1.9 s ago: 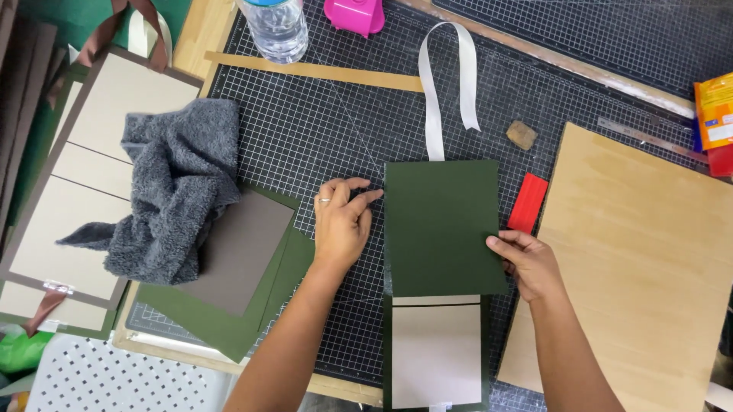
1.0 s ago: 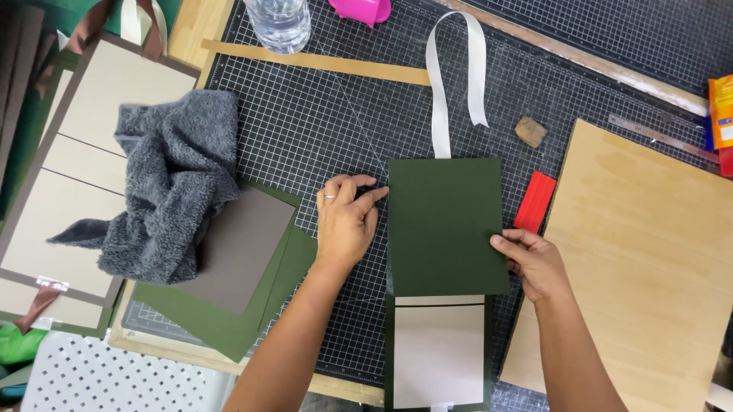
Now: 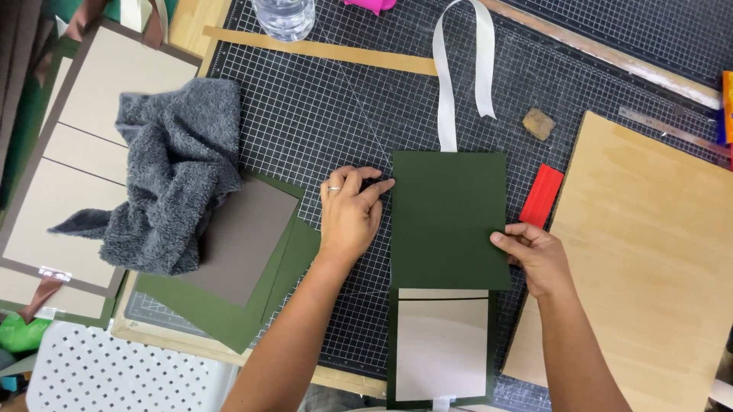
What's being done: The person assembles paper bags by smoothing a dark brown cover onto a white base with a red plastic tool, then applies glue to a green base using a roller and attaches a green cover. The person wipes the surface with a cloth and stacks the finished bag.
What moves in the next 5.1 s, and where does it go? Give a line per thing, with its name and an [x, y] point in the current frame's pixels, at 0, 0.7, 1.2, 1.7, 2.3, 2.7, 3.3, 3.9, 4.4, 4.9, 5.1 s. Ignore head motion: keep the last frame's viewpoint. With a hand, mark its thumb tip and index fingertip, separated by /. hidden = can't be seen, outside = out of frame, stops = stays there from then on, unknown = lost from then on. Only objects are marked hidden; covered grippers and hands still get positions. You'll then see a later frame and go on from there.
left hand: [374, 195]/[389, 186] [407, 164]/[407, 149] [408, 167]/[412, 154] [411, 166]/[414, 143] [414, 165]/[423, 150] [439, 158]/[434, 152] [444, 155]/[446, 148] [473, 155]/[467, 154] [473, 152]/[465, 157] [474, 152]/[469, 153] [473, 151]/[476, 145]

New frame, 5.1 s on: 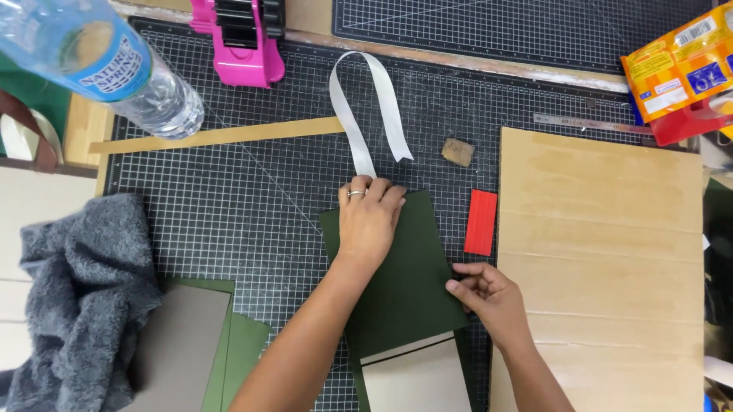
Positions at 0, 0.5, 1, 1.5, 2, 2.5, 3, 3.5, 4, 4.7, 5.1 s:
dark green cover sheet: [397, 277] [383, 280] [379, 283] [372, 286] [374, 286] [371, 297] [373, 296] [373, 301] [374, 298] [394, 286] [407, 285]
left hand: [400, 195]/[401, 189] [331, 218]/[317, 185] [330, 219]/[323, 184] [353, 282]/[357, 260] [348, 314]/[357, 278] [363, 368]/[356, 324] [362, 367]/[354, 325] [365, 364]/[354, 327] [346, 245]/[335, 215] [396, 212]/[393, 194] [422, 191]/[416, 195]
right hand: [450, 285]/[453, 269] [452, 293]/[459, 275] [456, 296]/[464, 280] [455, 297]/[462, 281] [453, 302]/[464, 289] [455, 313]/[460, 295] [454, 314]/[460, 297] [456, 314]/[464, 295] [431, 333]/[435, 315] stops

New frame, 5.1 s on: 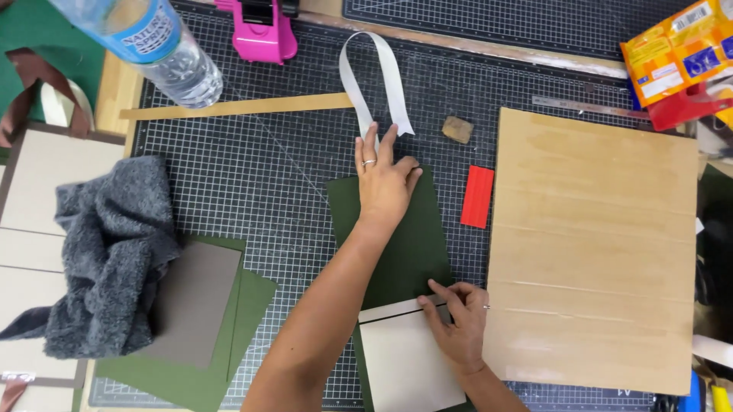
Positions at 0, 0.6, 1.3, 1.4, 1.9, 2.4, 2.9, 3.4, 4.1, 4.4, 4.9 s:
dark green cover sheet: [399, 240] [400, 238] [387, 238] stops
green base with white panels and white ribbon: [408, 346] [408, 346] [408, 346] [408, 346] [410, 350] [395, 334] [395, 341] stops
red plastic squeegee: [478, 196] [478, 196] [478, 196] [478, 196] [473, 179] [446, 170] [426, 259] [423, 240] [349, 224] [343, 266] [346, 281]
left hand: [419, 166]/[413, 170] [423, 160]/[416, 166] [432, 268]/[425, 221] [439, 288]/[432, 242] [451, 367]/[445, 314] [403, 347]/[440, 322] [424, 349]/[440, 330] [422, 348]/[439, 329] [411, 352]/[420, 335] [414, 355]/[421, 332] [413, 353]/[422, 329]
right hand: [422, 300]/[433, 281] [421, 299]/[437, 280] [445, 293]/[447, 280] [464, 284]/[462, 275] [462, 189]/[482, 173] [456, 178]/[454, 153] [444, 259]/[426, 249] [441, 241]/[420, 229] [361, 230]/[344, 205] [360, 265]/[333, 252] [362, 281]/[338, 266]

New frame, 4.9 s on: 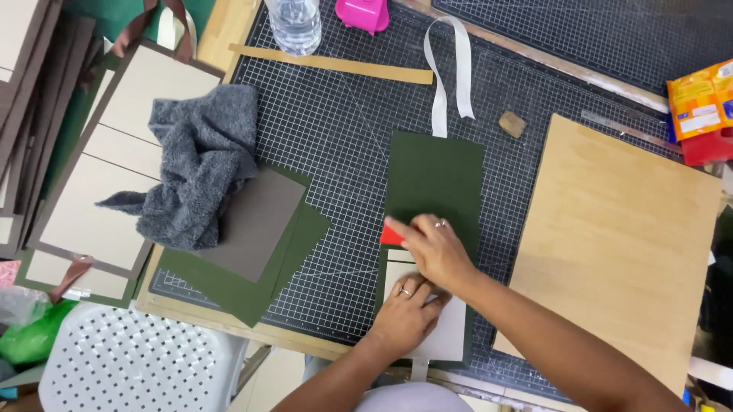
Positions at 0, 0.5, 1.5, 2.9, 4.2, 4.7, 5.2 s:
red plastic squeegee: [393, 233] [401, 135] [439, 177] [509, 178] hidden [520, 186] [520, 186]
gray fluffy cloth: [197, 168] [197, 168] [197, 168] [197, 168] [557, 205] [450, 182] [441, 180]
left hand: [437, 313]/[450, 293] [434, 316]/[446, 296] [433, 317]/[446, 299] [430, 313]/[443, 300] [507, 380]/[523, 266] [427, 316]/[425, 280] [423, 319]/[422, 289]
right hand: [405, 239]/[390, 219] [416, 145]/[403, 119] [449, 191]/[444, 162] [509, 189]/[522, 161] [482, 257]/[516, 225] [402, 175]/[405, 163] [394, 179]/[395, 174]

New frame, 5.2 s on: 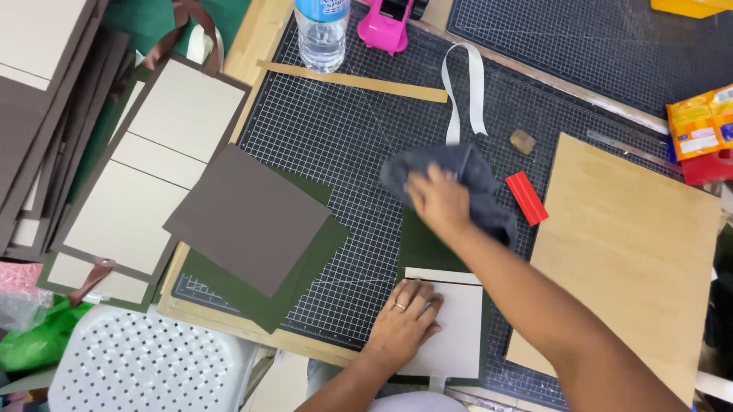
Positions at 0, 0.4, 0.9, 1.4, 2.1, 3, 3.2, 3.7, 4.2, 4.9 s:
dark green cover sheet: [433, 236] [433, 236] [433, 236] [433, 236] [433, 236] [478, 167] [479, 241] [442, 244] [431, 267] [421, 263]
green base with white panels and white ribbon: [444, 310] [444, 310] [444, 310] [444, 310] [444, 310] [433, 327] [445, 340] [415, 332] [383, 374] [380, 368]
gray fluffy cloth: [452, 190] [480, 215] [493, 199] [504, 173] [500, 282] [448, 222] [478, 172] [450, 198] [440, 197] [459, 176]
left hand: [441, 326]/[439, 296] [412, 325]/[391, 285] [424, 325]/[406, 278] [424, 320]/[403, 277] [423, 315]/[389, 271] [444, 277]/[452, 243] [460, 300]/[468, 253] [424, 283]/[434, 224] [412, 300]/[435, 253] [453, 255]/[438, 214]
right hand: [410, 189]/[411, 184] [480, 194]/[488, 181] [466, 199]/[478, 186] [480, 165]/[486, 147] [475, 273]/[483, 260] [453, 266]/[451, 242] [480, 163]/[490, 144] [461, 227]/[465, 195] [460, 244]/[438, 218] [446, 183]/[440, 156]

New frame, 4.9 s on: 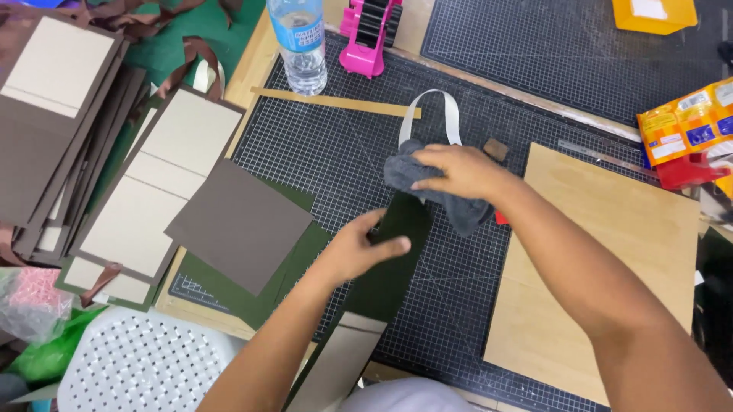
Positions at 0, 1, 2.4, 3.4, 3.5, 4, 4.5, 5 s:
dark green cover sheet: [392, 261] [402, 275] [387, 253] [384, 239] [380, 232] [369, 233] [369, 212] [380, 207]
green base with white panels and white ribbon: [345, 354] [339, 349] [363, 346] [372, 339] [371, 334] [363, 340] [380, 322] [388, 314]
gray fluffy cloth: [438, 185] [485, 193] [477, 240] [482, 201] [467, 221] [468, 230] [436, 286] [484, 279]
left hand: [413, 250]/[405, 215] [413, 249]/[417, 233] [402, 225]/[392, 217] [389, 205]/[379, 199] [382, 201]/[370, 194] [363, 198]/[350, 192] [345, 180]/[335, 177] [365, 172]/[357, 169]
right hand: [414, 188]/[409, 164] [491, 164]/[493, 159] [483, 195]/[479, 204] [476, 202]/[473, 205] [456, 227]/[449, 228] [483, 207]/[468, 214] [418, 279]/[419, 266] [507, 271]/[513, 261]

